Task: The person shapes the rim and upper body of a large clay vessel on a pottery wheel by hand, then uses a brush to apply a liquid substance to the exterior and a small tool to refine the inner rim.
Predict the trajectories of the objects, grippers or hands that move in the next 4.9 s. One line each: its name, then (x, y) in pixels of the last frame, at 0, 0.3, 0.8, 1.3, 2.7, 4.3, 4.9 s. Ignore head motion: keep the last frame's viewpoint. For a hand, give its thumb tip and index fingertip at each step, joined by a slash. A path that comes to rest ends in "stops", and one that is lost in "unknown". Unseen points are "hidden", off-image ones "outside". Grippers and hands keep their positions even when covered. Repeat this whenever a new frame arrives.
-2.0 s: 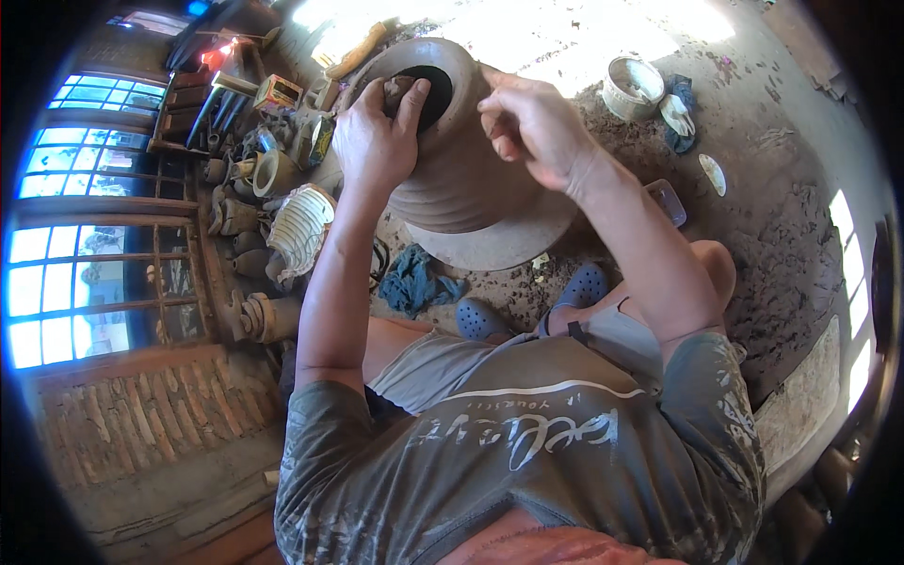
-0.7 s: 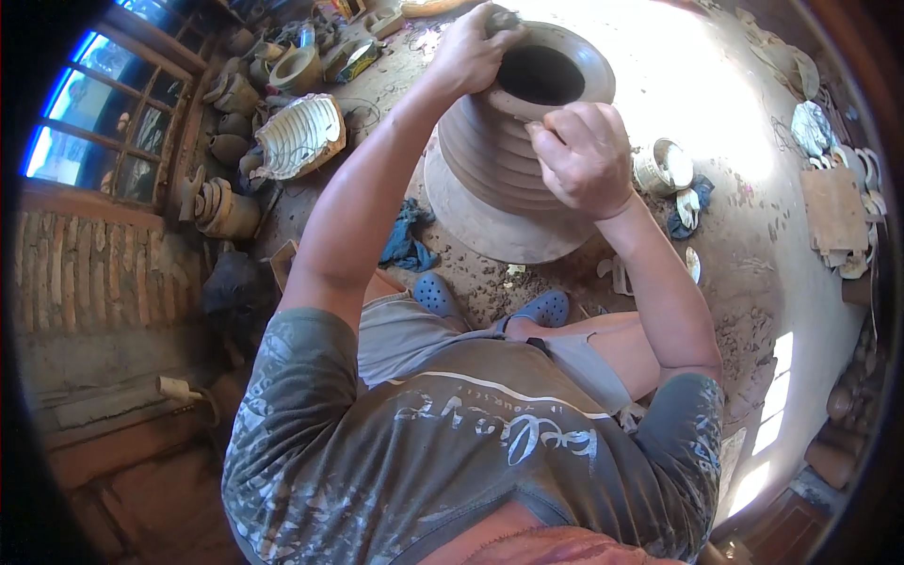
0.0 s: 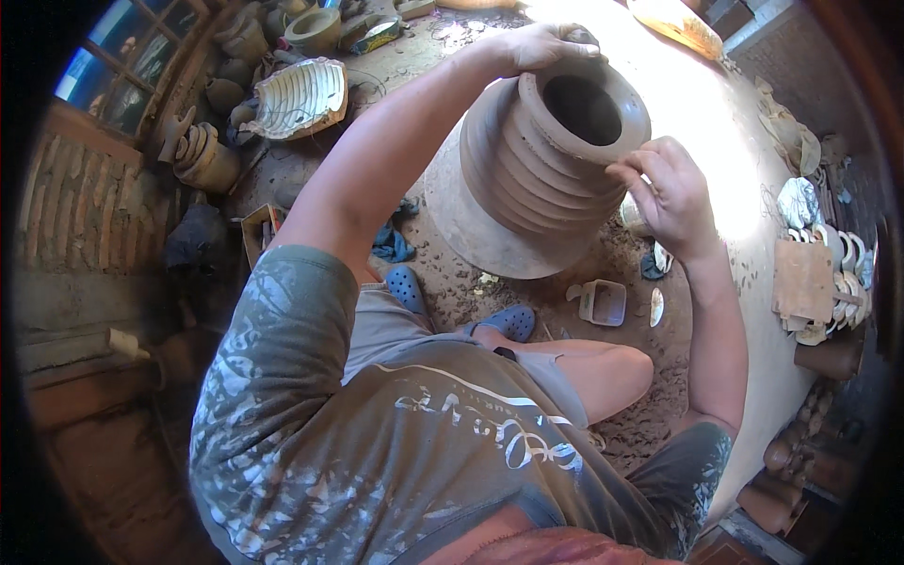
round pottery wheel: (506, 215) (508, 217) (505, 217) (503, 218) (470, 189) (501, 218) (504, 218)
small lump of clay: (579, 37) (576, 36) (558, 37) (517, 42) hidden (558, 41) (562, 40)
left hand: (598, 55)/(601, 58) (596, 49)/(601, 58) (578, 43)/(574, 47) (540, 39)/(545, 44) (553, 247)/(542, 272) (558, 63)/(549, 40) (567, 62)/(562, 45)
right hand: (619, 168)/(631, 166) (596, 171)/(640, 158) (568, 145)/(600, 131) (532, 99)/(562, 97) (565, 259)/(556, 234) (597, 170)/(597, 170) (606, 171)/(638, 166)

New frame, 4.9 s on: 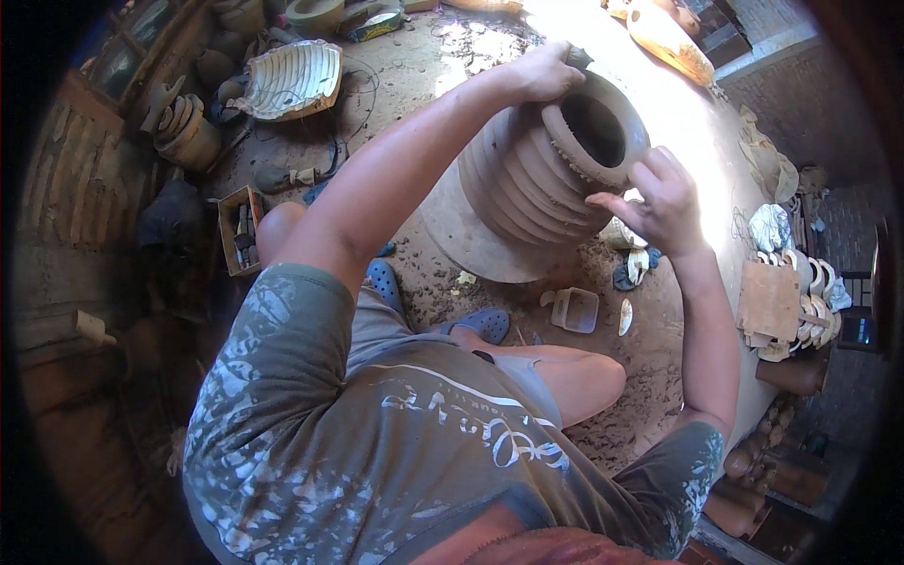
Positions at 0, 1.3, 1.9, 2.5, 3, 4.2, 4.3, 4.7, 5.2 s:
large ribbed clay vessel: (551, 162) (560, 159) (585, 147) (595, 151) (592, 179) (534, 162) (585, 223) (512, 131) (530, 143)
round pottery wheel: (500, 223) (498, 219) (511, 220) (505, 225) (499, 231) (499, 231) (499, 231) (478, 205) (490, 210)
small lump of clay: (578, 58) (553, 40) (555, 66) (557, 68) hidden hidden hidden hidden hidden
left hand: (580, 79)/(575, 62) (566, 48)/(565, 52) (568, 74)/(570, 54) (572, 78)/(571, 59) (566, 167)/(558, 156) (578, 114)/(572, 68) (613, 201)/(651, 163) (420, 260)/(406, 211) (499, 298)/(515, 262)
right hand: (608, 189)/(640, 189) (657, 177)/(655, 177) (673, 76)/(651, 79) (663, 75)/(646, 82) (652, 198)/(647, 199) (587, 409)/(577, 415) (548, 401)/(546, 404) (527, 354)/(530, 348) (553, 364)/(557, 364)

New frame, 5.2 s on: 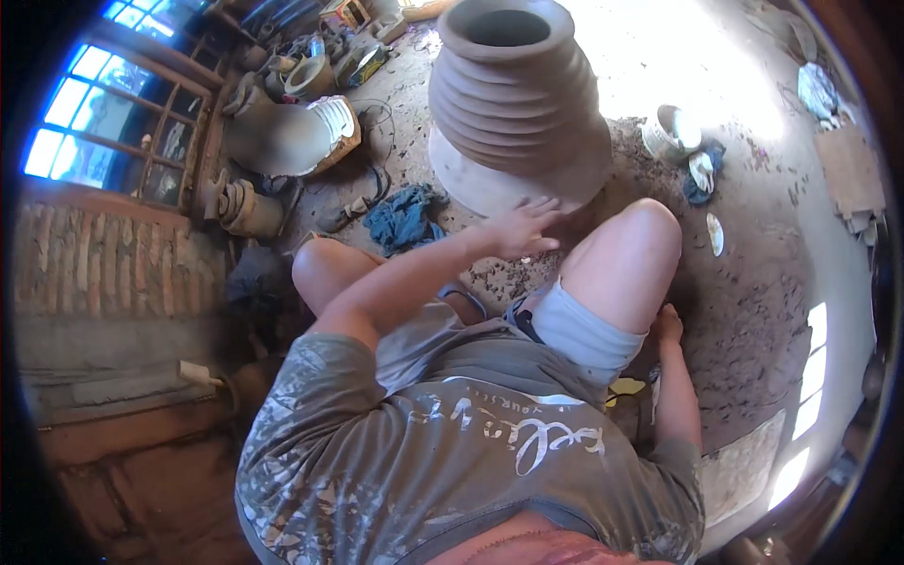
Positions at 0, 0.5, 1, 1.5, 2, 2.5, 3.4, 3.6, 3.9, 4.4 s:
large ribbed clay vessel: (511, 88) (536, 88) (540, 83) (529, 113) (508, 81) (512, 83) (542, 90) (545, 89) (549, 92) (554, 97)
blue-handled paintbrush: hidden hidden (701, 169) (773, 293) (682, 495) (667, 506) outside outside (538, 2) (474, 8)
left hand: (553, 244)/(557, 203) (553, 274)/(538, 211) (550, 284)/(541, 240) (515, 240)/(504, 225) (517, 225)/(506, 197) (515, 215)/(506, 180) (545, 274)/(535, 245) (509, 215)/(494, 203) (534, 282)/(535, 259) (522, 238)/(511, 224)
right hand: (652, 308)/(658, 307) (720, 260)/(726, 261) (720, 156)/(718, 160) (778, 283)/(779, 302) (691, 492)/(677, 503) (669, 502)/(660, 511) (640, 22)/(633, 6) (607, 20)/(593, 6) (599, 19)/(597, 8) (524, 19)/(539, 12)

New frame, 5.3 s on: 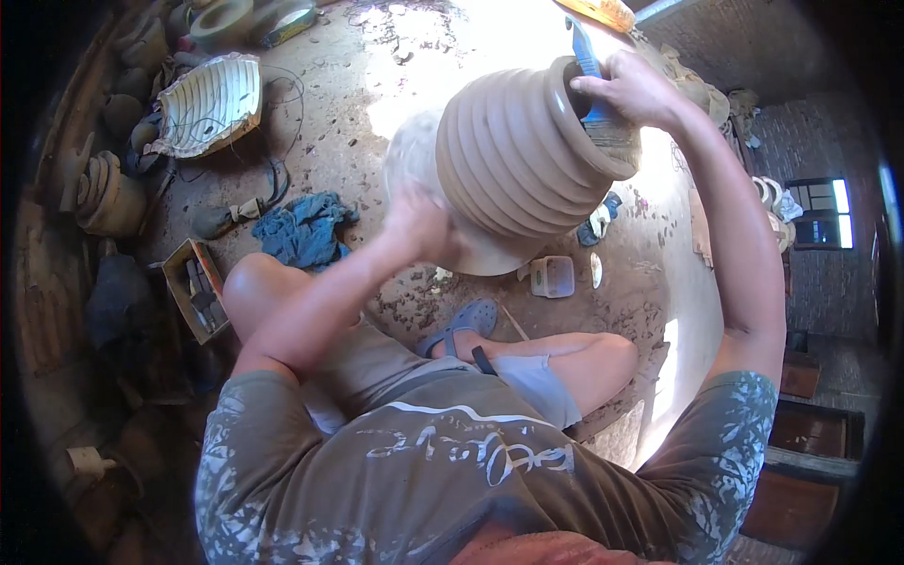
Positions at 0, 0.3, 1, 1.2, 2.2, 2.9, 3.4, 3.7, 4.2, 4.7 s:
large ribbed clay vessel: (531, 150) (525, 145) (526, 145) (525, 145) (522, 140) (524, 138) (519, 139) (510, 133) (506, 130) (499, 132)
blue-handled paintbrush: (595, 93) (588, 88) (588, 89) (586, 81) (681, 172) (654, 221) (645, 227) (631, 226) (625, 228) (653, 232)
left hand: (466, 240)/(436, 203) (493, 327)/(471, 290) (475, 297)/(447, 262) (479, 318)/(460, 290) (466, 312)/(456, 281) (393, 161)/(376, 166) (409, 219)/(408, 227) (454, 260)/(445, 266) (461, 270)/(456, 278) (420, 241)/(407, 241)
right hand: (575, 81)/(586, 93) (569, 75)/(568, 81) (560, 67)/(566, 84) (562, 64)/(568, 79) (690, 168)/(681, 161) (665, 220)/(662, 213) (655, 228)/(653, 219) (640, 229)/(639, 222) (623, 231)/(629, 224) (659, 230)/(661, 221)

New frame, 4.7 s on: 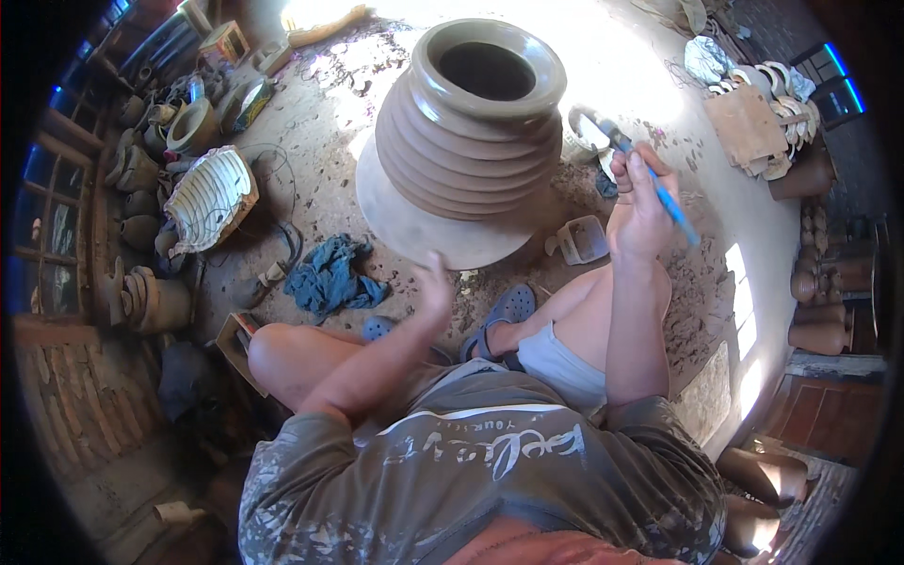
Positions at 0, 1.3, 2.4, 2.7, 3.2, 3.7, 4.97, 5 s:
large ribbed clay vessel: (470, 121) (462, 116) (455, 115) (442, 120) (396, 93) (439, 121) (449, 136) (444, 136)
round pottery wheel: (452, 206) (449, 209) (481, 210) (469, 211) (425, 188) (446, 205) (442, 213) (439, 214)
blue-handled paintbrush: (636, 164) (569, 197) (693, 419) (625, 469) (670, 414) (724, 318) (563, 232) (561, 234)
left hand: (429, 251)/(424, 253) (355, 213)/(379, 215) (488, 287)/(476, 297) (489, 304)/(482, 299) (377, 245)/(382, 246) (427, 252)/(439, 260) (377, 225)/(408, 230) (358, 218)/(394, 221)
right hand: (640, 159)/(640, 148) (556, 204)/(573, 197) (690, 407)/(693, 422) (633, 458)/(631, 468) (640, 460)/(640, 467) (720, 320)/(722, 312) (553, 235)/(565, 222) (550, 239)/(563, 225)

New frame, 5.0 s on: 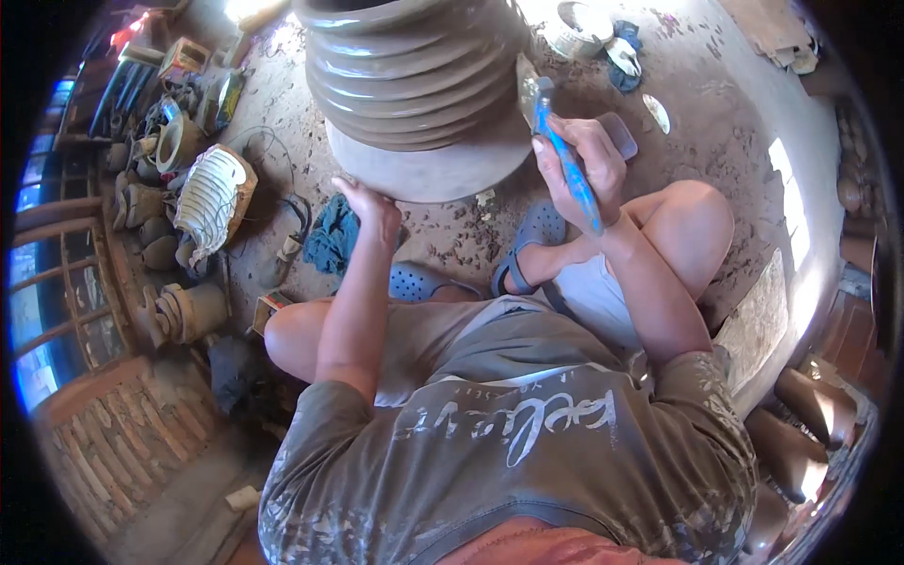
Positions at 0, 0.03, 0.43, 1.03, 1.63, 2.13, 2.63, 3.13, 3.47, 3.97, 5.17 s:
large ribbed clay vessel: (412, 64) (408, 65) (395, 58) (421, 70) (443, 27) (438, 33) (449, 29) (455, 23) (461, 21) (458, 30) (416, 44)
round pottery wheel: (431, 144) (429, 146) (431, 143) (427, 144) (429, 129) (429, 131) (435, 127) (434, 125) (444, 115) (440, 119) (434, 132)
blue-handled paintbrush: (552, 136) (550, 139) (547, 141) (540, 147) (542, 148) (536, 152) (519, 160) (614, 69) (587, 56) outside outside
left hand: (361, 178)/(402, 171) (340, 177)/(385, 166) (347, 173)/(380, 151) (345, 170)/(365, 168) (366, 159)/(370, 172) (379, 150)/(377, 162) (393, 146)/(387, 158) (371, 149)/(372, 159) (473, 171)/(472, 184) (384, 161)/(388, 172) (433, 174)/(387, 187)
right hand: (541, 142)/(551, 123) (539, 147)/(549, 128) (534, 142)/(547, 123) (522, 159)/(526, 146) (521, 155)/(527, 145) (514, 158)/(525, 148) (495, 168)/(509, 158) (586, 70)/(592, 39) (555, 50)/(554, 31) outside outside

